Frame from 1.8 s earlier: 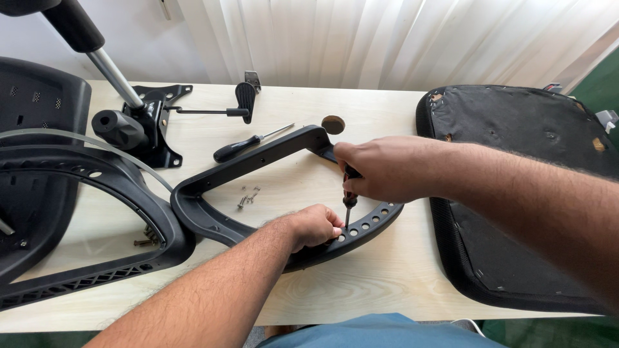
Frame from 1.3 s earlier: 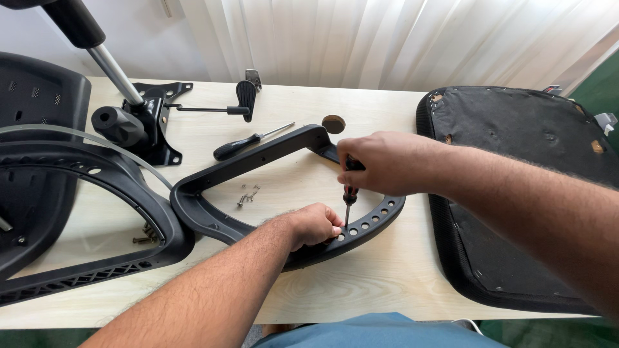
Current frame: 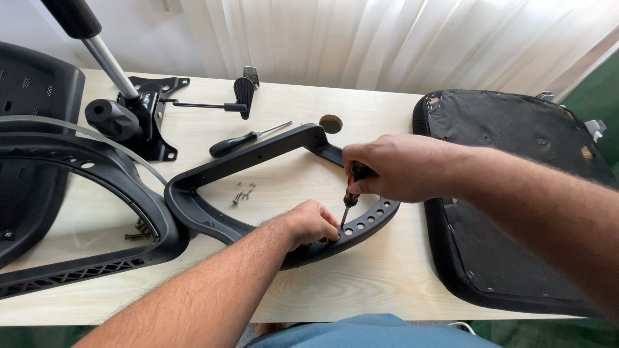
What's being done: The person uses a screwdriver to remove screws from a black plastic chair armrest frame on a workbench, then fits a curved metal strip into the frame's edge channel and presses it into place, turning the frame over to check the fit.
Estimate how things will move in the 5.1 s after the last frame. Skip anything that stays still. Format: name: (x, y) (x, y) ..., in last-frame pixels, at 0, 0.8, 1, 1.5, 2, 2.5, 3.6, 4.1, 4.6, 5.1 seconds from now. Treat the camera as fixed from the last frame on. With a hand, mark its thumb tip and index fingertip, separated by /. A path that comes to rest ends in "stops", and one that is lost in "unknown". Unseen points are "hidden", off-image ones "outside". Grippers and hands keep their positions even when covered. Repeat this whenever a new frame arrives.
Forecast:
red and black screwdriver: (352, 194) (353, 192) (357, 195) (356, 197) (343, 198) (340, 200) (338, 200) (339, 196) (331, 199) (339, 201)
left hand: (336, 240)/(338, 231) (335, 239)/(341, 231) (323, 240)/(341, 232) stops
right hand: (346, 197)/(356, 183) (348, 179)/(360, 173) (352, 181)/(362, 173) (353, 194)/(367, 182) (336, 193)/(352, 189) (332, 194)/(350, 183) (332, 196)/(347, 189) (332, 193)/(333, 179) (316, 194)/(336, 180) (328, 193)/(348, 181)

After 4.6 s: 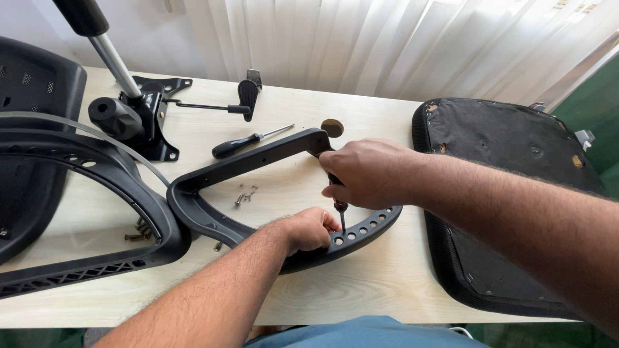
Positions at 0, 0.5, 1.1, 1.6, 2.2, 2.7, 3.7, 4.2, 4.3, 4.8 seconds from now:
red and black screwdriver: (340, 202) (348, 203) (390, 186) (376, 193) (378, 206) (375, 232) (374, 212) (387, 201) (388, 199) (382, 203)
left hand: (327, 245)/(341, 238) (326, 247)/(343, 239) (331, 233)/(341, 226) (246, 197)/(251, 181) (194, 194)/(193, 166) (201, 165)/(200, 141) (349, 244)/(345, 241) (383, 239)/(378, 237) (385, 238)/(379, 234) (389, 236)/(382, 241)
right hand: (325, 196)/(345, 182) (338, 196)/(357, 184) (401, 178)/(405, 178) (389, 202)/(392, 195) (393, 220)/(397, 211) (385, 244)/(393, 238) (390, 223)/(387, 221) (405, 209)/(398, 211) (405, 209)/(397, 210) (401, 213)/(393, 215)

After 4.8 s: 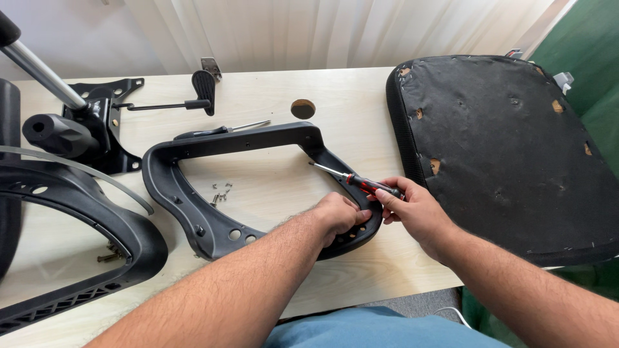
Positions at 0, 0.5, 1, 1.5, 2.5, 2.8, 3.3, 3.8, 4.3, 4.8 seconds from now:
left hand: (373, 214)/(367, 219) (365, 219)/(361, 219) (236, 188)/(235, 185) (231, 192)/(224, 193) (363, 219)/(357, 229) (364, 218)/(356, 223) (363, 215)/(357, 227) (364, 218)/(354, 226) (367, 218)/(361, 223) (363, 216)/(359, 223)

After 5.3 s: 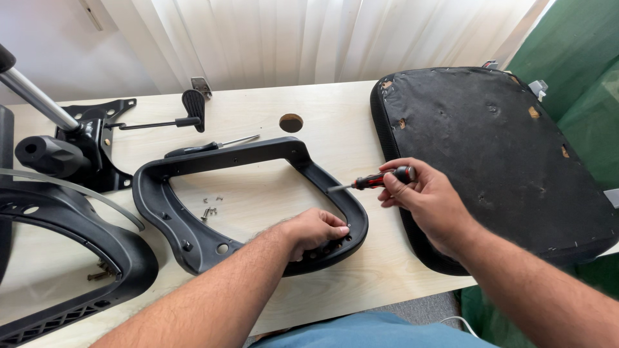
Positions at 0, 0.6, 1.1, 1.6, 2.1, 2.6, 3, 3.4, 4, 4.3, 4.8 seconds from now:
red and black screwdriver: (372, 181) (371, 195) (369, 194) (363, 194) (344, 197) (346, 197) (347, 197) (348, 195) (344, 192) (336, 183) (332, 175)
black armrest frame with round holes: (251, 208) (247, 210) (247, 210) (246, 209) (244, 210) (244, 212) (244, 210) (241, 209) (235, 208) (221, 204) (206, 201)
left hand: (346, 230)/(346, 231) (344, 231)/(344, 233) (343, 230)/(344, 233) (342, 229)/(343, 232) (342, 232)/(342, 233) (347, 238)/(342, 233) (348, 236)/(342, 232) (347, 236)/(342, 231) (341, 230)/(337, 225) (334, 216)/(328, 211) (328, 207)/(322, 203)
right hand: (387, 176)/(380, 173) (374, 184)/(373, 182) (367, 181)/(370, 178) (359, 185)/(360, 173) (334, 196)/(335, 181) (334, 196)/(329, 179) (331, 200)/(339, 179) (339, 191)/(346, 175) (346, 187)/(334, 172) (336, 178)/(333, 166) (329, 169)/(334, 160)

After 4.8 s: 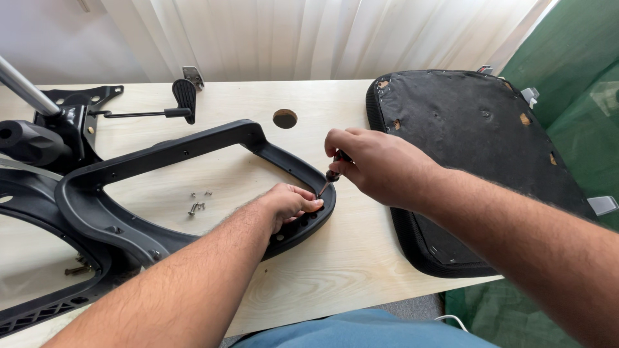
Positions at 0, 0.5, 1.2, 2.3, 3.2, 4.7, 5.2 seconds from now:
right hand: (331, 167)/(336, 157) (346, 167)/(350, 154) (325, 165)/(322, 161) (323, 156)/(343, 139) (334, 166)/(346, 155) (327, 155)/(343, 144) (333, 175)/(342, 159)

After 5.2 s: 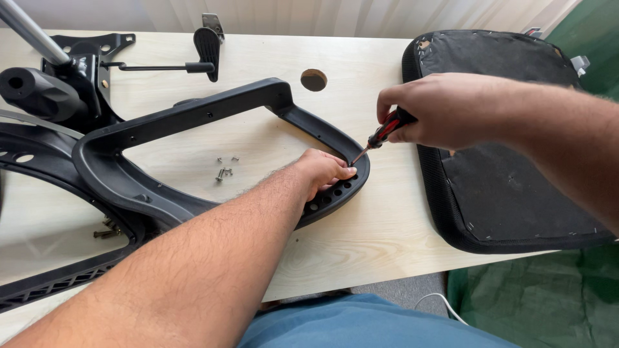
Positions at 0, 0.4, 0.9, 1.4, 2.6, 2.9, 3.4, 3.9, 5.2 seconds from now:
red and black screwdriver: (380, 135) (373, 139) (374, 137) (379, 130) (379, 134) (377, 134) (374, 134) stops
right hand: (387, 142)/(393, 126) (373, 136)/(397, 127) (384, 141)/(399, 127) (388, 134)/(390, 116) (384, 129)/(400, 109) (383, 135)/(397, 123) (379, 124)/(396, 107) (373, 145)/(366, 129) (373, 128)/(391, 106)

